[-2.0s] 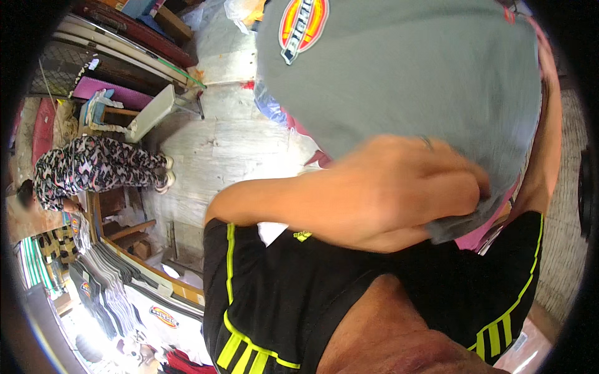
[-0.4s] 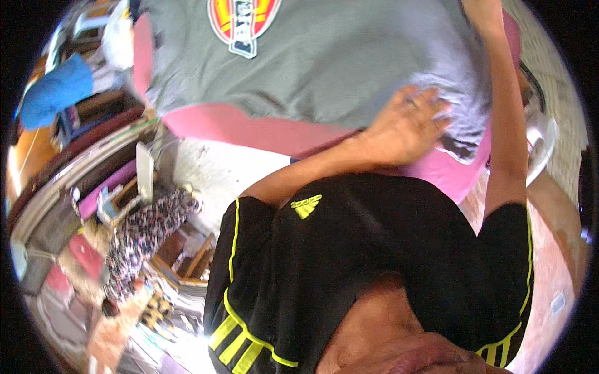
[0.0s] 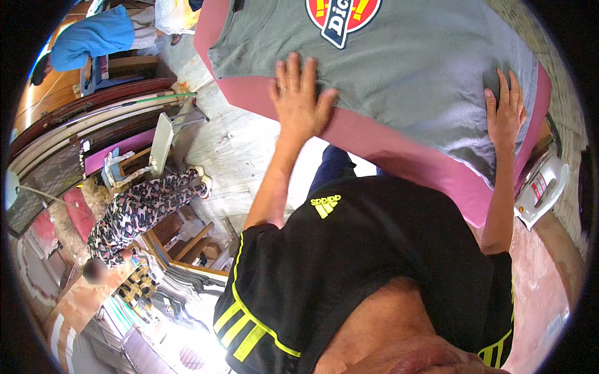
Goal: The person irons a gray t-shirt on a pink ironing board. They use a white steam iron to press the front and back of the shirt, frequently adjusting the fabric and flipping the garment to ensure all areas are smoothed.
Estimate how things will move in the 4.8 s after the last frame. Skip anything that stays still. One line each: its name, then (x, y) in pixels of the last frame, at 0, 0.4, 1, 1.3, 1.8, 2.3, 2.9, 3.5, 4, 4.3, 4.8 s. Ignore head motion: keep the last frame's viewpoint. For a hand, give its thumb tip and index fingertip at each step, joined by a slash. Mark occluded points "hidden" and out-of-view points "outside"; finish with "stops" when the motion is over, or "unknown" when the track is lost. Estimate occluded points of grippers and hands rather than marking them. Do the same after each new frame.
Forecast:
gray Dickies sleeveless t-shirt: (398, 51) (398, 44) (403, 39) (393, 42) (388, 46) (385, 43) (394, 41) (397, 30) (402, 47) (399, 55) (390, 51)
left hand: (331, 91)/(310, 61) (232, 58)/(214, 53) (228, 50)/(216, 45) (222, 51)/(212, 45) (345, 111)/(331, 102) (330, 109)/(320, 102) (318, 101)/(315, 96) (225, 45)/(219, 49) outside outside outside
right hand: (486, 87)/(499, 69) (475, 81)/(485, 63) (352, 112)/(353, 106) (346, 118)/(346, 103) (477, 127)/(482, 122) (491, 150)/(495, 141) (400, 100)/(398, 91) (350, 110)/(339, 93) (514, 41)/(525, 42) (528, 45)/(540, 57) unknown

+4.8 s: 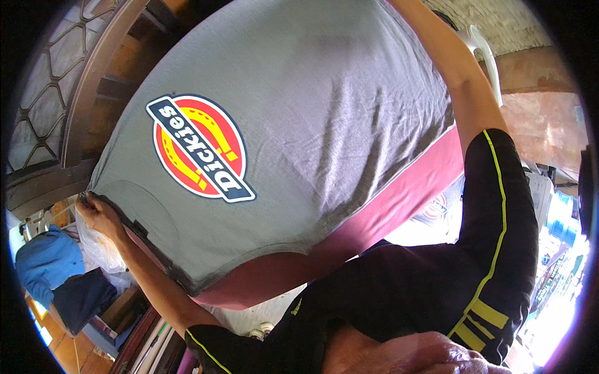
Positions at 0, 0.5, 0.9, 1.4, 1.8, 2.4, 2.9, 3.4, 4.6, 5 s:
gray Dickies sleeveless t-shirt: (276, 131) (271, 122) (266, 128) (266, 122) (272, 109) (268, 121) stops
white steam iron: (484, 56) (484, 56) (484, 56) (484, 56) (484, 56) (484, 56) (484, 56) (484, 56) (274, 40) (325, 73)
left hand: (88, 194)/(82, 194) (284, 233)/(266, 212) (320, 224)/(319, 215) (258, 246)/(245, 248) (169, 270)/(171, 275) (293, 191)/(247, 172) (340, 159)/(300, 125) (440, 142)/(439, 110) (330, 167)/(256, 157) (330, 172)/(268, 154)
right hand: outside (420, 54)/(423, 36) (449, 105)/(449, 91) (310, 182)/(294, 176) (301, 213)/(268, 203) (308, 179)/(285, 169) (376, 94)/(382, 61) (465, 105)/(466, 83) (248, 27)/(249, 6) (314, 56)/(319, 42)

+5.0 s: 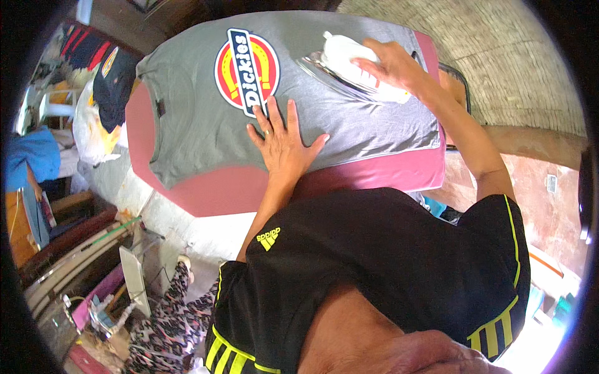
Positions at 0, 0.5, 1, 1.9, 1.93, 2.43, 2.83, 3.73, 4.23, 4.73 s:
gray Dickies sleeveless t-shirt: (292, 89) (292, 89) (292, 89) (292, 89) (292, 89) (292, 89) (292, 89) (309, 73) (305, 75) (309, 84)
white steam iron: (354, 69) (416, 54) (430, 70) (377, 82) (376, 79) (351, 63) (339, 36) (314, 151) (273, 159) (188, 174)
left hand: (323, 137)/(290, 102) (322, 137)/(299, 101) (315, 136)/(291, 100) (276, 137)/(240, 124) (277, 135)/(241, 122) (271, 147)/(240, 134) (273, 147)/(242, 134) (208, 152)/(194, 146) (157, 151)/(155, 156) (142, 179)/(144, 176)
right hand: (353, 57)/(361, 51) (414, 28)/(422, 29) (430, 44)/(434, 42) (365, 67)/(368, 54) (361, 63)/(365, 52) (338, 48)/(347, 37) (310, 2)/(325, 3) (296, 148)/(312, 131) (250, 159)/(270, 143) (170, 180)/(182, 160)

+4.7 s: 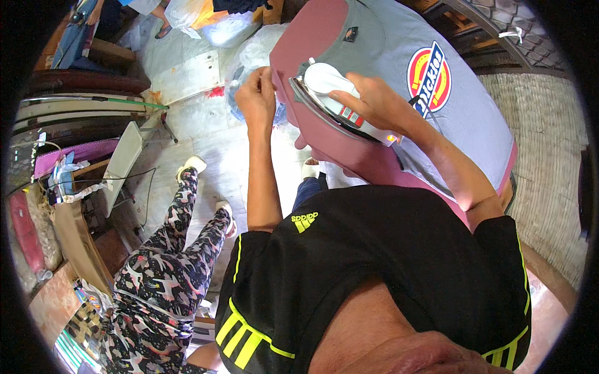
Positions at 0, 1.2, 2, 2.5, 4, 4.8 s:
gray Dickies sleeveless t-shirt: (440, 117) (440, 117) (440, 117) (431, 103) (429, 113) (429, 113)
white steam iron: (339, 105) (410, 143) (431, 178) (418, 158) (436, 180) (471, 164)
left hand: (273, 68)/(272, 68) (460, 187)/(464, 172) (424, 135)/(426, 121) (306, 72)/(289, 71) (406, 155)/(408, 125) (401, 153)/(403, 124)
right hand: (332, 96)/(345, 90) (419, 167)/(421, 147) (432, 176)/(436, 167) (421, 149)/(423, 145) (445, 179)/(443, 176) (476, 156)/(473, 150)

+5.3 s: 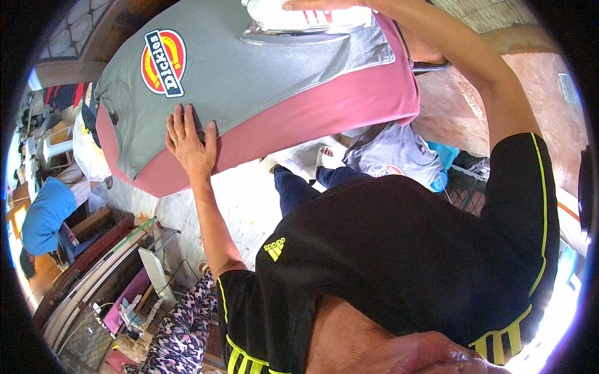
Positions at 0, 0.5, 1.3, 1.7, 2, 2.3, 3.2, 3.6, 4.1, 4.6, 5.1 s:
white steam iron: (309, 17) (340, 13) (319, 57) (372, 38) (316, 61) (359, 42) outside (325, 39) outside (366, 35) (272, 83)
left hand: (212, 124)/(190, 106) (209, 127)/(186, 109) (211, 128)/(187, 110) (216, 128)/(191, 110) (217, 126)/(192, 108) (220, 127)/(194, 109) (220, 126)/(194, 108) (294, 88)/(268, 56) (305, 94)/(291, 60) (288, 87)/(271, 60) (222, 139)/(198, 131)
right hand: (292, 12)/(299, 6) (323, 5)/outside (316, 54)/(311, 38) (386, 40)/(369, 21) (322, 60)/(309, 39) (369, 41)/(362, 22) outside (325, 33)/(335, 26) outside (368, 29)/(367, 15) (278, 86)/(285, 70)

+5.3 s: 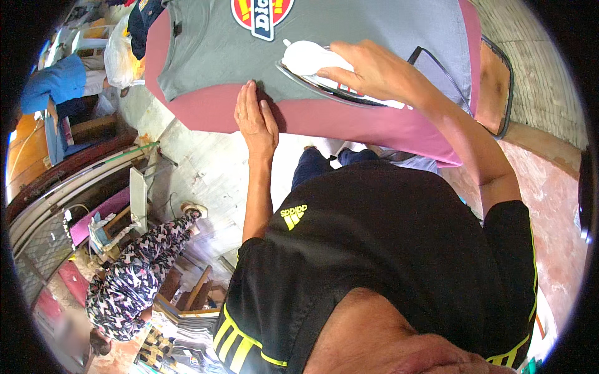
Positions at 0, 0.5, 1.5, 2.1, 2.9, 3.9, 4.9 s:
white steam iron: (332, 75) (306, 93) (194, 85) (393, 81) (450, 81) (402, 61) (487, 93)
left hand: (265, 102)/(256, 84) (213, 98)/(204, 90) (140, 108)/(148, 97) (336, 72)/(327, 45) (357, 82)/(336, 41) (322, 90)/(297, 63) (286, 85)/(271, 64)
right hand: (319, 73)/(336, 62) (293, 76)/(313, 77) (171, 84)/(193, 73) (399, 59)/(404, 72) (457, 74)/(459, 66) (402, 49)/(407, 45) (499, 75)/(496, 81)

